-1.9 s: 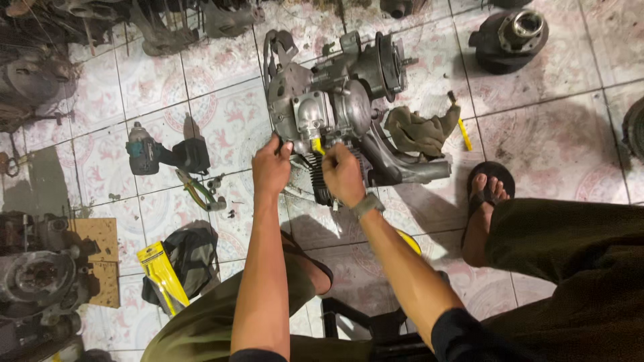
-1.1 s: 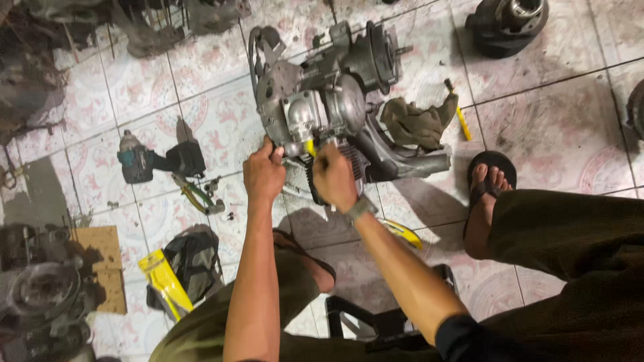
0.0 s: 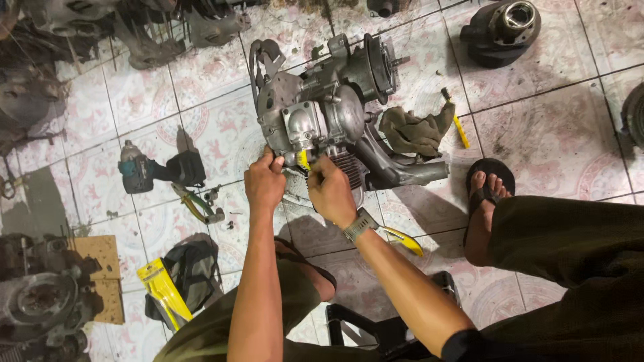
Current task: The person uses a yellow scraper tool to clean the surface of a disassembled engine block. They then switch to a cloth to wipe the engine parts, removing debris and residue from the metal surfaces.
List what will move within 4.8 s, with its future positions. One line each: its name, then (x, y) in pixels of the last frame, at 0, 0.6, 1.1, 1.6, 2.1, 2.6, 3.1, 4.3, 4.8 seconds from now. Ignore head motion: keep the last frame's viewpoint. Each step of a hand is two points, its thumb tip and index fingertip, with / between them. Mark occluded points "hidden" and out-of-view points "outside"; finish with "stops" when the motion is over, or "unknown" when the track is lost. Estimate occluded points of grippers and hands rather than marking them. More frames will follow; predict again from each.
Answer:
yellow-handled wire brush: (304, 162) (311, 159) (306, 159) (304, 162) (302, 163) (305, 163) (303, 161) (304, 164) (331, 182)
grey metal engine block: (325, 118) (325, 118) (325, 116) (323, 118) (324, 116) (324, 118) (310, 127) (314, 130) (331, 142)
left hand: (280, 159)/(278, 156) (280, 160)/(275, 150) (279, 159)/(273, 150) (279, 160)/(274, 151) (278, 161)/(279, 158) (275, 169)/(274, 148) (268, 178)/(275, 163) (345, 206)/(313, 198) (370, 216)/(335, 212)
right hand: (311, 178)/(308, 172) (315, 173)/(314, 169) (310, 175)/(309, 172) (310, 181)/(309, 176) (309, 181)/(308, 176) (312, 182)/(313, 178) (324, 169)/(326, 171) (330, 168)/(327, 170) (351, 183)/(354, 184)

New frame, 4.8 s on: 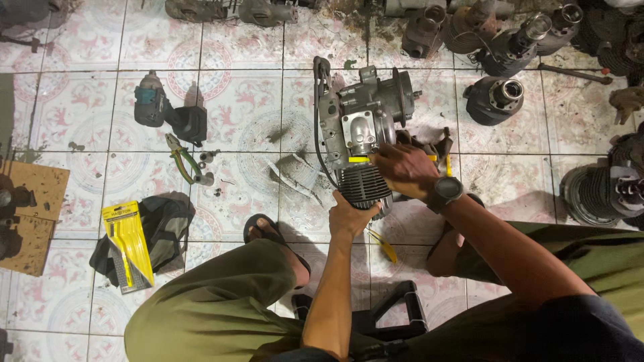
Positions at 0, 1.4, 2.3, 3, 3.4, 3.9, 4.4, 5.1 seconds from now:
yellow-handled wire brush: (363, 159) (340, 148) (329, 152) (334, 143) (334, 149) (334, 151) (357, 169) (344, 157)
left hand: (382, 201)/(343, 196) (356, 193)/(337, 189) (335, 168)/(338, 170) (334, 168)/(338, 169) (334, 168)/(337, 169) (335, 171)/(334, 167) (329, 163)/(329, 159) (331, 166)/(331, 162)
right hand: (382, 163)/(383, 166) (351, 144)/(352, 141) (343, 157)/(348, 158) (339, 153)/(346, 145) (343, 149)/(351, 153) (351, 153)/(356, 160) (360, 189)/(358, 172) (349, 182)/(349, 175)

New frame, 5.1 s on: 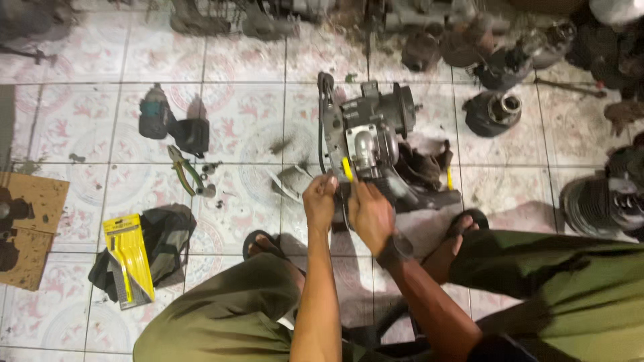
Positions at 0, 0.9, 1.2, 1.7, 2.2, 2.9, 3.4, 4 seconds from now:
yellow-handled wire brush: (348, 171) (352, 170) (350, 169) (348, 155) (341, 166) (333, 153) stops
grey metal engine block: (364, 143) (365, 143) (365, 144) (364, 142) (364, 144) (359, 133) stops
left hand: (334, 179)/(335, 176) (332, 180)/(332, 174) (331, 180)/(332, 174) (332, 180)/(333, 175) (313, 183)/(323, 181) (314, 183)/(319, 178) (310, 184)/(315, 178) (309, 184)/(314, 178)
right hand: (353, 196)/(354, 189) (356, 195)/(355, 185) (353, 193)/(353, 189) (353, 179)/(349, 166) (359, 179)/(354, 174) (363, 141)/(367, 143) (356, 148)/(357, 147) (347, 150)/(360, 154)

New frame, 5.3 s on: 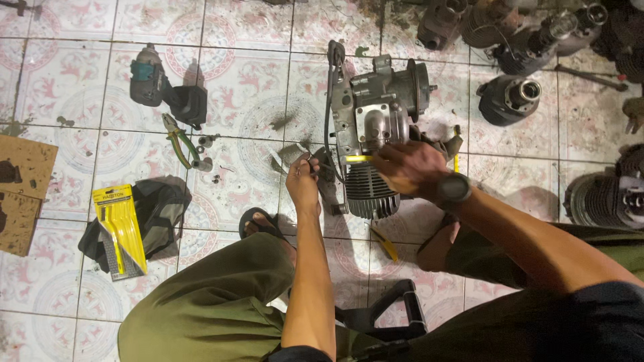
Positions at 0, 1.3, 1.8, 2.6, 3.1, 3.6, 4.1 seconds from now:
yellow-handled wire brush: (360, 158) (344, 160) (359, 159) (367, 162) (356, 164) (353, 163) (373, 164)
left hand: (305, 163)/(308, 156) (338, 117)/(315, 88) stops
right hand: (380, 166)/(381, 166) (403, 157)/(383, 150) (383, 165)/(386, 166) (375, 169)/(377, 168) (370, 166)/(369, 166) (372, 170)/(375, 169) (386, 173)/(388, 174)

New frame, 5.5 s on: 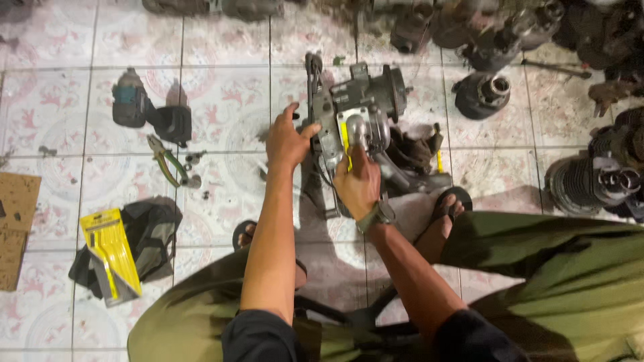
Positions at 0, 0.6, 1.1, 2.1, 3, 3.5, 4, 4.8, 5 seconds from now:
yellow-handled wire brush: (346, 144) (347, 145) (345, 142) (352, 170) (339, 136) (341, 123) (349, 119) (336, 109) (320, 109)
left hand: (319, 122)/(294, 105) (318, 122)/(295, 105) (319, 122)/(295, 106) (319, 121)/(294, 106) (319, 125)/(295, 108) (319, 124)/(296, 109) (316, 123)/(294, 110) (322, 136)/(309, 139) (320, 136)/(300, 140)
right hand: (345, 160)/(345, 155) (349, 168)/(348, 166) (344, 166)/(346, 162) (353, 187)/(355, 182) (338, 155)/(339, 157) (335, 146)/(339, 142) (340, 139)/(349, 135) (346, 105)/(344, 109) (336, 121)/(343, 121)

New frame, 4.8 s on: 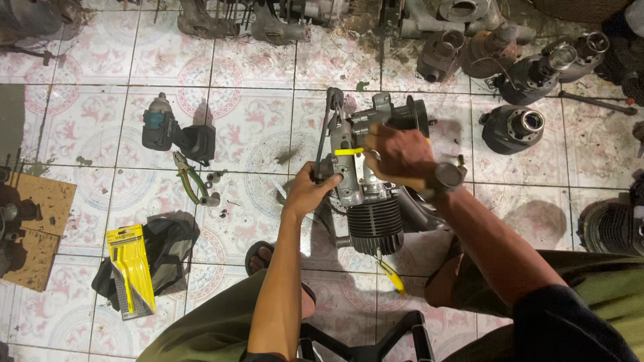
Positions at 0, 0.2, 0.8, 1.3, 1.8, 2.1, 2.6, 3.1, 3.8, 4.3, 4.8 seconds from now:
yellow-handled wire brush: (354, 151) (338, 153) (348, 153) (364, 151) (349, 152) (371, 146) (354, 152) (348, 151) (353, 164) (351, 163) (358, 165)
left hand: (339, 175)/(326, 174) (337, 174)/(317, 174) (341, 174)/(311, 169) stops
right hand: (365, 148)/(363, 151) (353, 166)/(360, 166) (370, 157)/(383, 161) (381, 150)/(389, 157) (361, 158)/(368, 156) (382, 145)/(392, 146) (367, 153)/(373, 152) (364, 161)/(370, 159) (368, 181)/(372, 175) (363, 180)/(374, 142) (367, 188)/(371, 185)

